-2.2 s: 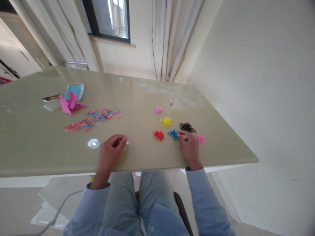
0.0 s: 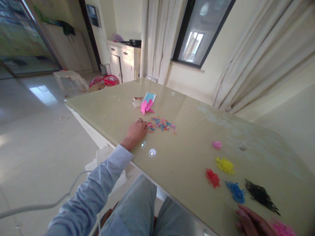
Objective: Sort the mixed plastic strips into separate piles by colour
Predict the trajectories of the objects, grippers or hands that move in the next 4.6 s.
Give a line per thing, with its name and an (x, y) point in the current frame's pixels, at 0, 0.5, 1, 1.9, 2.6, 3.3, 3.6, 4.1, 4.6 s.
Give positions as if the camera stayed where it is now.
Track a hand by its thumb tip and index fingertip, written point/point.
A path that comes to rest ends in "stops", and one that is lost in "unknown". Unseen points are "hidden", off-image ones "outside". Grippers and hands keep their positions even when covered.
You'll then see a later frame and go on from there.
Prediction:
blue plastic strip: hidden hidden (152, 127) (236, 180) (243, 193) hidden hidden hidden hidden
left hand: (148, 125)/(147, 128) (146, 126)/(145, 128) (152, 129)/(151, 131) (241, 189)/(228, 179) (242, 197)/(243, 194) (177, 157)/(176, 155) (173, 154)/(174, 153) (170, 153)/(171, 156) (170, 153)/(172, 157)

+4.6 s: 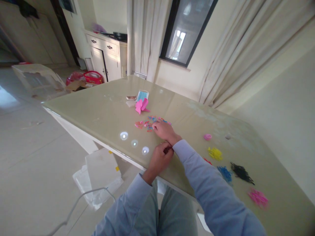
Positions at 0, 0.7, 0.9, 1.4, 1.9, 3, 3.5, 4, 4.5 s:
blue plastic strip: hidden (232, 164) (241, 177) (241, 181) hidden hidden hidden hidden hidden
left hand: (172, 149)/(174, 152) (175, 149)/(174, 147) (175, 149)/(173, 146) (175, 149)/(172, 145) (175, 149)/(171, 145) (149, 131)/(151, 127) (148, 127)/(148, 129) (148, 126)/(148, 128) (202, 154)/(191, 157)
right hand: (154, 126)/(153, 130) (234, 167)/(226, 171) (245, 180)/(236, 183) (248, 187)/(242, 186) (238, 182)/(234, 177) (209, 176)/(204, 174) stops

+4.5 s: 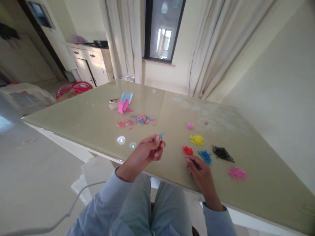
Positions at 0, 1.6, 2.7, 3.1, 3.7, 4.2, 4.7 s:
blue plastic strip: (161, 136) (217, 157) hidden hidden hidden hidden hidden
left hand: (164, 138)/(160, 143) (212, 152)/(211, 156) (189, 147)/(185, 149) (157, 146)/(158, 145) (147, 142)/(150, 144) stops
right hand: (187, 159)/(184, 159) (194, 162)/(194, 171) (204, 165)/(199, 167) (196, 159)/(194, 163) (148, 126)/(147, 124) (148, 122)/(149, 124) (154, 121)/(152, 123)

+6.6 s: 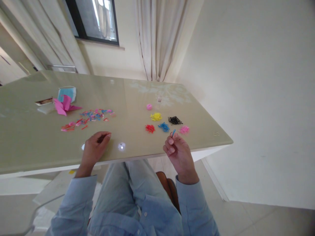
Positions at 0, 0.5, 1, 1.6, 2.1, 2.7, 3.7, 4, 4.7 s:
blue plastic strip: (173, 133) (172, 129) (168, 126) hidden hidden hidden hidden hidden hidden
blue plastic strip: hidden hidden hidden hidden hidden hidden hidden (101, 119) (139, 122)
left hand: (110, 136)/(110, 136) (110, 135)/(109, 135) (110, 135)/(110, 136) (110, 135)/(110, 136) (96, 126)/(99, 123) (95, 122)/(99, 120) (95, 117)/(99, 116) (99, 115)/(102, 120) (138, 121)/(138, 124)
right hand: (173, 135)/(173, 139) (173, 129)/(173, 135) (170, 124)/(168, 126) (163, 127)/(161, 130) (161, 132)/(166, 142) (160, 134)/(166, 143) (158, 136)/(164, 144) stops

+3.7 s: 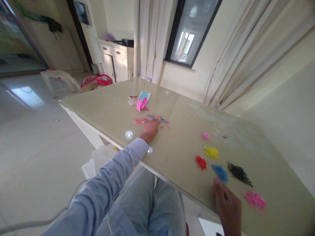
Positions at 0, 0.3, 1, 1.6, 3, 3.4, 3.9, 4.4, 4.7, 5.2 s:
blue plastic strip: hidden (164, 128) (207, 156) hidden hidden hidden hidden hidden hidden hidden
blue plastic strip: hidden hidden hidden hidden hidden hidden hidden (160, 120) (162, 127) (197, 147)
left hand: (157, 123)/(158, 123) (165, 125)/(164, 130) (208, 156)/(202, 156) (226, 168)/(227, 171) (156, 136)/(155, 136) (154, 140)/(155, 141) (151, 138)/(153, 139) (151, 137)/(153, 139) (151, 137)/(152, 139) (150, 136)/(150, 137)
right hand: (215, 182)/(217, 197) (214, 182)/(216, 197) (214, 180)/(217, 199) (218, 183)/(219, 201) (213, 179)/(212, 194) (177, 147)/(177, 145) (159, 123)/(157, 122) (160, 120)/(158, 122) (164, 129)/(162, 129) (202, 148)/(198, 146)

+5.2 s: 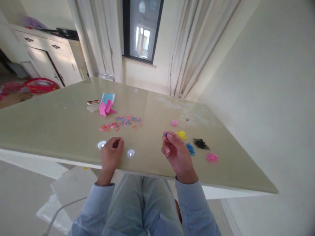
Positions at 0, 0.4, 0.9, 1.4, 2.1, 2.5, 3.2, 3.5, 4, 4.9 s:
blue plastic strip: (165, 135) (195, 146) (197, 148) hidden hidden hidden hidden hidden hidden hidden
left hand: (122, 140)/(123, 140) (124, 141)/(123, 141) (127, 142)/(125, 142) (128, 142)/(125, 142) (122, 133)/(120, 129) (118, 127)/(119, 123) (121, 123)/(122, 125) (121, 123)/(121, 125) (121, 123)/(121, 125) (140, 126)/(137, 133)
right hand: (168, 135)/(166, 134) (200, 149)/(198, 147) (201, 151)/(198, 149) (198, 151)/(195, 148) (190, 155)/(192, 165) (189, 155)/(192, 163) stops

